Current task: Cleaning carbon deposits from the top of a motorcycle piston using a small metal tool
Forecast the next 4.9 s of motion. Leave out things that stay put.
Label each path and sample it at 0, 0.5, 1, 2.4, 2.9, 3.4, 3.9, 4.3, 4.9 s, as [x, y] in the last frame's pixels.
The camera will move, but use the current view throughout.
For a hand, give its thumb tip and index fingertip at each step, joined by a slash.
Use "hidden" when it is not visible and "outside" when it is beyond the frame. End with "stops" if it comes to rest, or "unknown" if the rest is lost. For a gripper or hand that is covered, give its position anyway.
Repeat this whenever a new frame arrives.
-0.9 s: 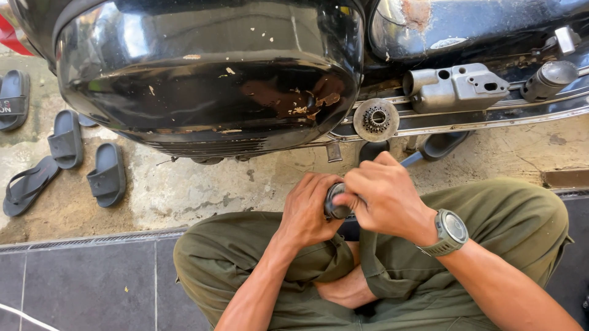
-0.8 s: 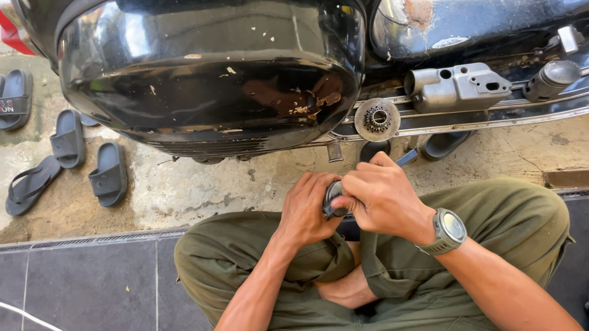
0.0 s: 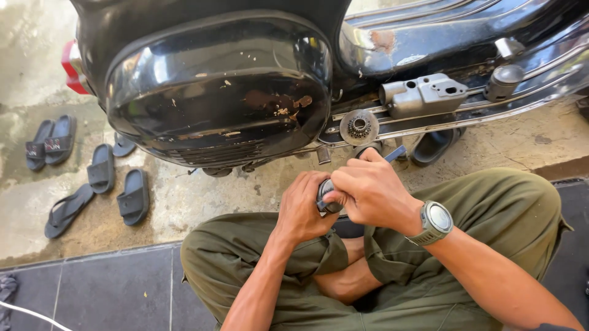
round grey metal piston: [328, 198] [347, 223] [340, 221] [332, 200] stops
thin blue metal scraper blade: [393, 155] [449, 182] [376, 193] [380, 170] stops
left hand: [333, 209]/[331, 178] [352, 232]/[348, 205] [348, 232]/[341, 203] [346, 209]/[335, 184] [344, 209]/[333, 183] [342, 209]/[331, 185] stops
right hand: [323, 194]/[348, 191] [351, 202]/[376, 200] [348, 193]/[362, 192] [329, 193]/[344, 191] stops

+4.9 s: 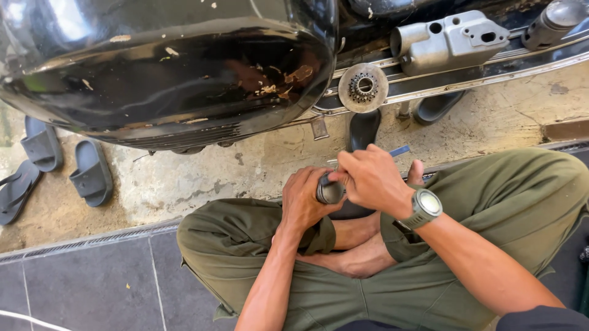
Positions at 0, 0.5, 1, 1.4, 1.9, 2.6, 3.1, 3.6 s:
right hand: [329, 178]/[348, 176] [326, 188]/[344, 183] [329, 177]/[347, 174] [329, 179]/[347, 176] [326, 188]/[344, 182] [327, 190]/[343, 182] [329, 181]/[346, 177] [329, 185]/[346, 182]

